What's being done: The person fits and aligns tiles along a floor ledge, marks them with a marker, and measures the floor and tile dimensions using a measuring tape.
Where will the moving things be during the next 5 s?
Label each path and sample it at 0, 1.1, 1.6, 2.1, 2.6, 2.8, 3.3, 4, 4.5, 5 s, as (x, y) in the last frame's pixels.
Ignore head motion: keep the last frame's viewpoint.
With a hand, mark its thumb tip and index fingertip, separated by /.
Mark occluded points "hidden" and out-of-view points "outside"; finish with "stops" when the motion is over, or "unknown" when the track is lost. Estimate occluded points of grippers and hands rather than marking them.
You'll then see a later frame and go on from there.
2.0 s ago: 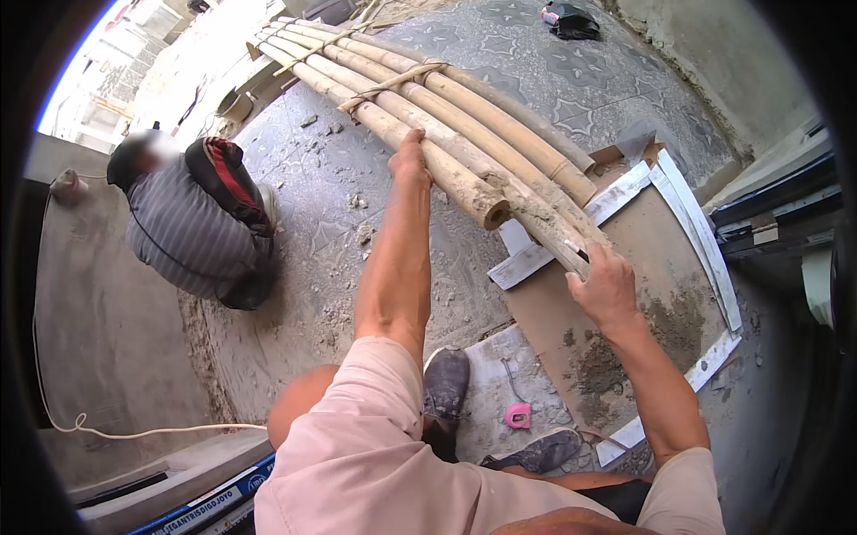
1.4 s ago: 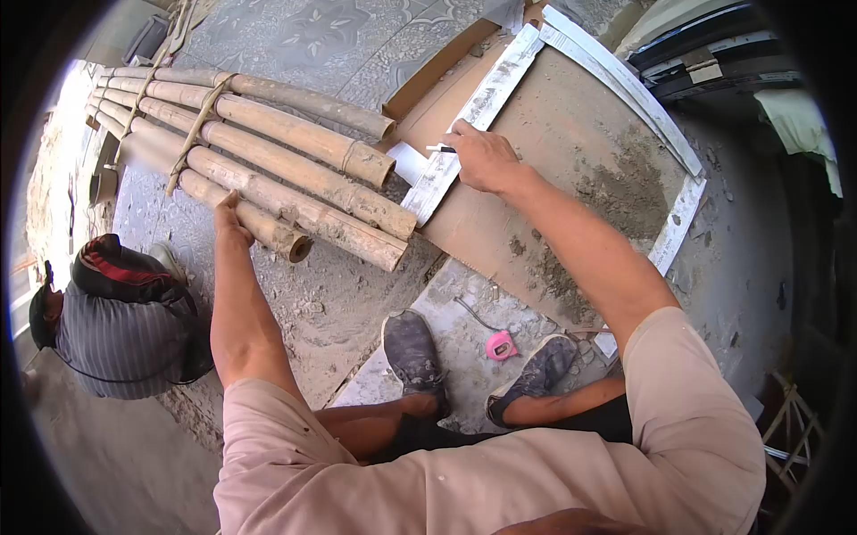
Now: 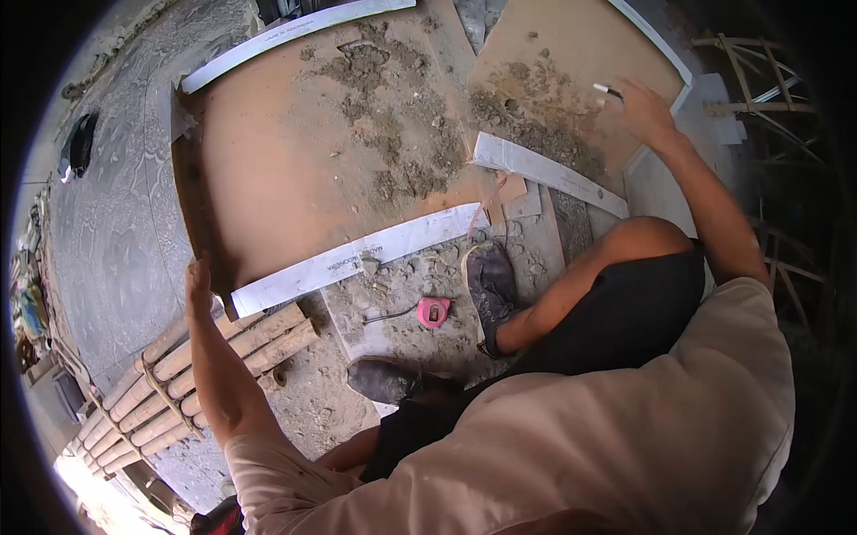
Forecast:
flattened cardboard box with white flaps: (408, 134) (504, 88) (486, 107) (508, 103) (480, 106) (464, 104) (449, 92) (432, 130) (331, 251) (331, 251)
pink and teal tape measure: (433, 312) (433, 312) (433, 312) (433, 312) (355, 352) (320, 370) (235, 411) (298, 308) (279, 291) (317, 256)
black marker with white cap: (608, 91) (601, 157) (454, 195) (538, 163) (533, 153) (467, 174) (508, 196) (335, 150) (249, 284) (271, 269)
left hand: (204, 252)/(209, 257) (550, 251)/(528, 254) (380, 256)/(341, 249) (342, 224)/(308, 209) (436, 318)/(446, 293) (430, 323)/(428, 300) (247, 424)/(226, 403) (299, 308)/(300, 301) (257, 286)/(263, 273) (232, 280)/(238, 265)
right hand: (608, 97)/(611, 77) (581, 164)/(591, 163) (454, 209)/(447, 175) (540, 174)/(544, 155) (515, 170)/(524, 154) (466, 180)/(471, 156) (513, 206)/(512, 191) (331, 136)/(327, 124) (256, 315)/(259, 282) (282, 294)/(293, 279)

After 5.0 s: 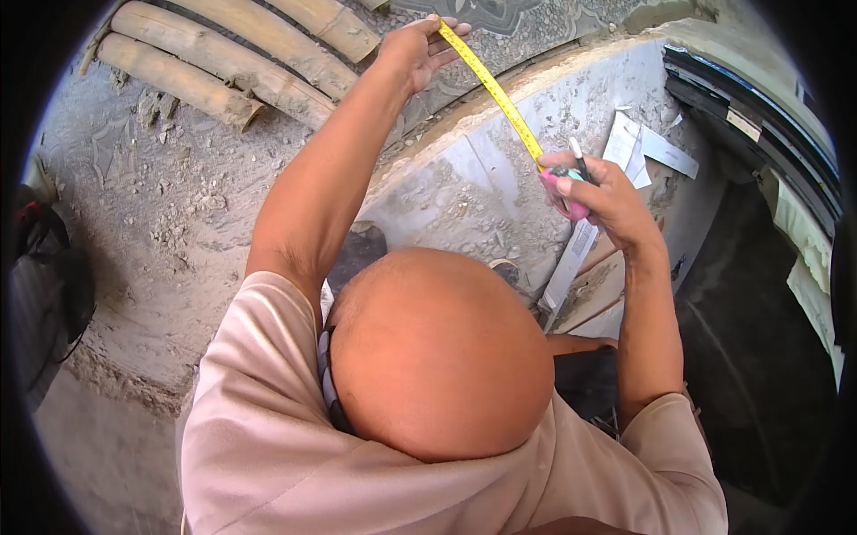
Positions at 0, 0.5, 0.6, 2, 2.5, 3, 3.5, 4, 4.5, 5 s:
pink and teal tape measure: (569, 191) (613, 229) (617, 226) (540, 169) (466, 147) (281, 18) (271, 26) (284, 17) (266, 26) (266, 26)
black marker with white cap: (580, 158) (635, 203) (632, 202) (533, 156) (534, 179) (568, 320) (518, 313) (530, 342) (597, 391) (699, 363)
pebble-patterned tile strip: hidden hidden hidden hidden hidden hidden hidden hidden (575, 360) (659, 298)
left hand: (428, 15)/(454, 23) (406, 153)/(403, 150) (403, 142)/(400, 143) (413, 99)/(436, 117) (459, 94)/(476, 120) (324, 37)/outside (289, 16)/outside (325, 21)/outside (405, 44)/(406, 2) (542, 94)/(539, 92)
right hand: (561, 180)/(545, 167) (613, 217)/(602, 201) (610, 215)/(606, 200) (519, 172)/(535, 170) (529, 185)/(534, 177) (561, 328)/(563, 338) (505, 322)/(512, 322) (517, 371)/(522, 361) (595, 411)/(598, 406) (692, 377)/(695, 372)

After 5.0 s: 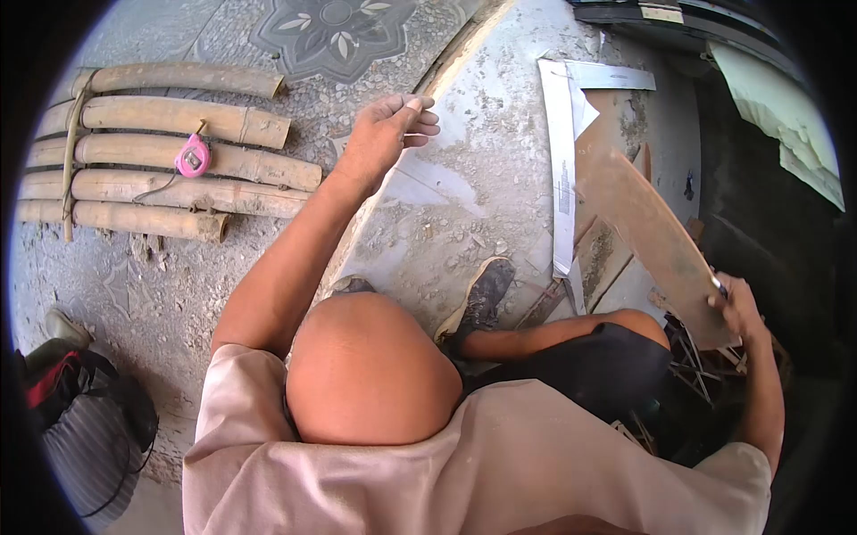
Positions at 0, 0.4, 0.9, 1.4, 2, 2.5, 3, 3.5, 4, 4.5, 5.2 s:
black marker with white cap: (719, 285) (733, 73) hidden outside outside outside outside stops
pebble-patterned tile strip: (652, 234) outside hidden outside (395, 65) (431, 74) (432, 74) (435, 77) stops
left hand: (421, 107)/(426, 103) outside unknown
right hand: (717, 302)/(718, 296) (721, 112)/(689, 73) unknown

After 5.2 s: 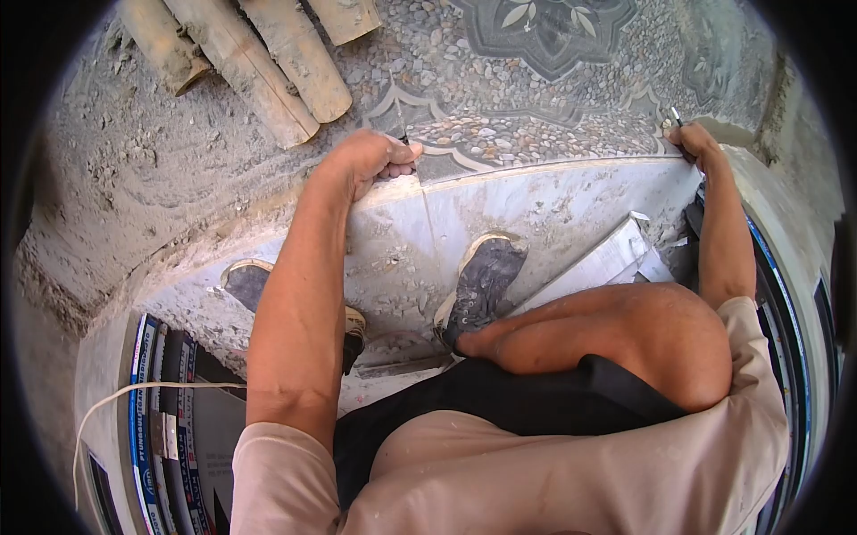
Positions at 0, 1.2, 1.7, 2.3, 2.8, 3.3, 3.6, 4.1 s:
black marker with white cap: (676, 119) (674, 117) (674, 116) (676, 116) (676, 116) (722, 127) (551, 103) (571, 93)
pebble-patterned tile strip: (546, 139) (548, 144) (556, 148) (547, 135) (546, 122) (575, 73) (575, 60) (571, 51)
left hand: (421, 150)/(413, 157) (420, 150)/(414, 158) (418, 146)/(410, 153) (416, 135)/(409, 146) (410, 118)/(401, 128) (394, 26)/(418, 39) outside outside
right hand: (668, 133)/(677, 140) (665, 133)/(675, 138) (669, 140)/(677, 143) (665, 125)/(674, 138) (662, 117)/(674, 137) (708, 121)/(700, 125) (584, 116)/(577, 111) (582, 113)/(566, 115)

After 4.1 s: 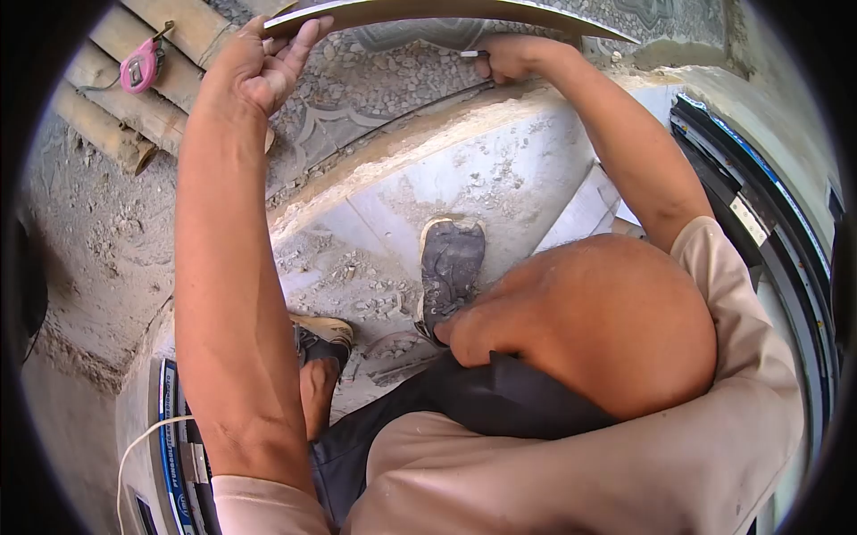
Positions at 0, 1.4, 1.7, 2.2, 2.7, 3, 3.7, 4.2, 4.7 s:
black marker with white cap: (474, 53) (605, 47) (602, 51) (603, 47) (599, 43) (597, 40) (596, 39) (596, 38) (594, 52)
pebble-patterned tile strip: (455, 12) (468, 109) (470, 110) (468, 114) (467, 114) (474, 113) (477, 112) (479, 111) (474, 118)
left hand: (270, 18)/(298, 18) (344, 155)/(344, 168) (344, 157)/(342, 173) (346, 157)/(344, 176) (345, 156)/(344, 176) (347, 156)/(342, 176) (344, 158)/(345, 175) (343, 159)/(338, 176) (345, 158)/(347, 173)
right hand: (491, 69)/(480, 78) (588, 54)/(614, 68) (590, 54)/(613, 63) (592, 59)/(615, 65) (589, 57)/(606, 67) (594, 58)/(607, 61) (593, 61)/(604, 62) (594, 59)/(607, 62) (593, 65)/(609, 67)

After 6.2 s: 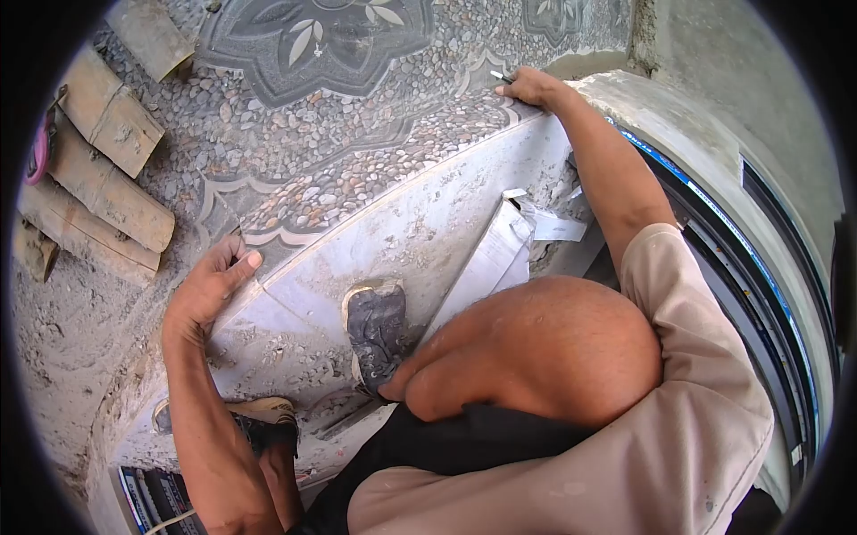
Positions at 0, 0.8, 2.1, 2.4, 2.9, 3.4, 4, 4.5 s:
black marker with white cap: (502, 76) (503, 78) (589, 33) (595, 45) (535, 21) outside hidden hidden
pebble-patterned tile strip: (388, 167) (375, 169) (427, 87) (443, 66) (386, 64) (380, 42) (231, 188) hidden
left hand: (259, 255)/(247, 268) (260, 253)/(250, 263) (251, 204)/(241, 202) (235, 162)/(231, 151) (260, 167)/(257, 150) (274, 156)/(258, 136) outside (398, 403)/(400, 398)
right hand: (497, 92)/(509, 95) (498, 92)/(512, 94) (574, 34)/(564, 44) (579, 44)/(569, 51) (522, 25)/(518, 23) outside unknown

